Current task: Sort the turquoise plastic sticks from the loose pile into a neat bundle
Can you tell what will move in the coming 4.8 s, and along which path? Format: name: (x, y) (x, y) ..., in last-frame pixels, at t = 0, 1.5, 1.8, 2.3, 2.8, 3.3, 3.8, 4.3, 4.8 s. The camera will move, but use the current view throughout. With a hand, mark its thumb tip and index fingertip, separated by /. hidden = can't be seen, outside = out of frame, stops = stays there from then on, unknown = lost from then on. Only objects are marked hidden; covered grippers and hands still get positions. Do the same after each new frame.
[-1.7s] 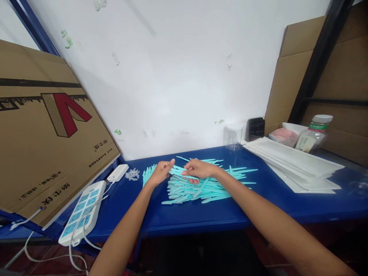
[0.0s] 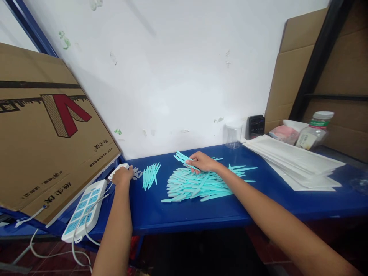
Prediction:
bunch of turquoise plastic sticks: (186, 161) (153, 169) (152, 170) (150, 174) hidden hidden hidden hidden hidden
left hand: (133, 165)/(127, 170) (160, 161)/(158, 169) (158, 165)/(151, 174) (155, 168)/(148, 173) (154, 162)/(148, 169) (162, 160)/(160, 165) (171, 161)/(169, 168) (187, 172)/(186, 170) (184, 168)/(184, 174)
right hand: (185, 163)/(191, 167) (185, 155)/(187, 161) (186, 155)/(188, 161) (188, 155)/(188, 161) (195, 159)/(198, 158) (198, 162)/(200, 163) (193, 156)/(195, 159) (178, 163)/(176, 166) (176, 165)/(170, 162)

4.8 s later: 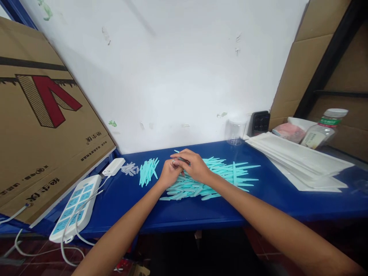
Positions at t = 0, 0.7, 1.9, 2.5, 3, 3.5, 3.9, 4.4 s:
bunch of turquoise plastic sticks: (181, 162) (177, 155) (179, 159) (178, 158) (188, 150) (185, 151) (182, 157) (166, 153)
left hand: (185, 165)/(185, 171) (176, 154)/(176, 155) (169, 152)/(161, 162) (170, 152)/(160, 162) (132, 155)/(129, 164) unknown
right hand: (177, 161)/(170, 157) (183, 157)/(186, 164) (183, 156)/(188, 163) (185, 156)/(188, 162) (195, 149)/(195, 152) (191, 150)/(192, 155) (185, 156)/(185, 157) (187, 152)/(186, 148)

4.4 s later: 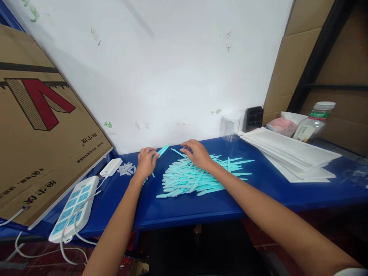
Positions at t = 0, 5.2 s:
left hand: (158, 155)/(159, 156) (172, 153)/(173, 150)

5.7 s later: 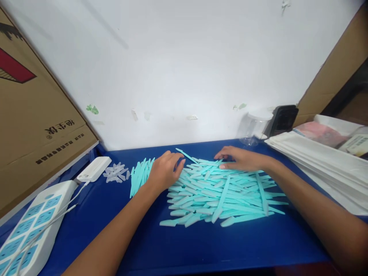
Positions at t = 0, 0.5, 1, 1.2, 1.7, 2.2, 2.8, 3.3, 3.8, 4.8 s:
bunch of turquoise plastic sticks: hidden (208, 163) (203, 160) (200, 159) (198, 163) (197, 166) (197, 166) (200, 158) (199, 164) (203, 156)
capped turquoise plastic stick: hidden (219, 154) (216, 152) (217, 152) (219, 157) (222, 159) (221, 161) (227, 153) (224, 157) (226, 152)
small translucent plastic caps: hidden hidden hidden hidden hidden hidden hidden (166, 155) (147, 159) (119, 165)
left hand: (184, 161)/(184, 157) (187, 165)/(187, 161) (187, 162)/(183, 169) (184, 158)/(179, 170) (183, 156)/(177, 171) (182, 157)/(175, 171) (184, 156)/(176, 168) (168, 147)/(161, 160) (185, 159)/(173, 169) (124, 157)/(112, 164)
right hand: (222, 167)/(216, 160) (217, 160)/(224, 162) (214, 157)/(220, 162) (212, 158)/(218, 165) (209, 163)/(214, 170) (208, 166)/(220, 174) (207, 166)/(214, 174) (211, 161)/(215, 165) (209, 163)/(215, 171) (212, 155)/(221, 163)

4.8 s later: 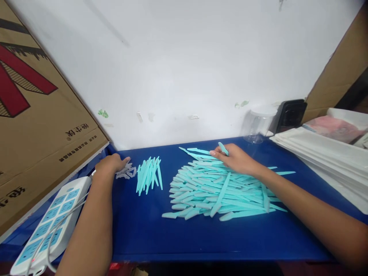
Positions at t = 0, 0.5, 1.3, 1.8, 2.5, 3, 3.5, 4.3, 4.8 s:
bunch of turquoise plastic sticks: (202, 153) (198, 151) (193, 158) (195, 163) (151, 172) hidden hidden hidden hidden
capped turquoise plastic stick: (224, 150) (222, 151) (216, 157) (211, 166) (214, 158) (214, 158) (211, 160) hidden hidden
left hand: (131, 156)/(121, 163) (179, 152)/(176, 155) (190, 156)/(186, 167) (195, 160)/(192, 170) (156, 163)/(147, 170) (172, 153)/(169, 157) (187, 159)/(181, 167) (193, 164)/(189, 169) (197, 168)/(189, 175)
right hand: (210, 152)/(221, 161) (208, 152)/(217, 161) (202, 160)/(205, 170) (198, 170)/(213, 181) (205, 163)/(207, 169) (204, 165)/(206, 169) (203, 166)/(206, 164) (207, 164)/(215, 175) (207, 172)/(210, 183)

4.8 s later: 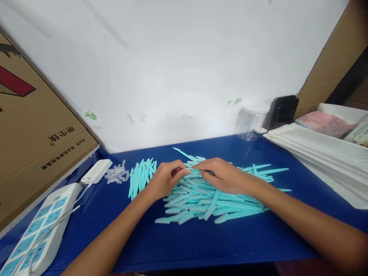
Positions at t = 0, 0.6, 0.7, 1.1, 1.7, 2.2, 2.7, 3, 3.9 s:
bunch of turquoise plastic sticks: (193, 169) (192, 167) (192, 166) (200, 149) (199, 153) (191, 157) (190, 165) (190, 165) (150, 170)
small translucent plastic caps: hidden hidden hidden (147, 151) (120, 165) hidden hidden hidden hidden
left hand: (190, 170)/(182, 178) (181, 163)/(168, 173) (179, 162)/(167, 172) (145, 147)/(140, 157) (125, 156)/(115, 164) (177, 155)/(178, 162) (183, 163)/(182, 170) (183, 162)/(182, 166) (152, 154)/(155, 156)
right hand: (201, 174)/(204, 185) (199, 167)/(204, 176) (199, 165)/(207, 175) (208, 150)/(213, 159) (207, 152)/(209, 160) (201, 158)/(202, 165) (197, 164)/(202, 177) (197, 166)/(202, 180) (199, 163)/(199, 172)

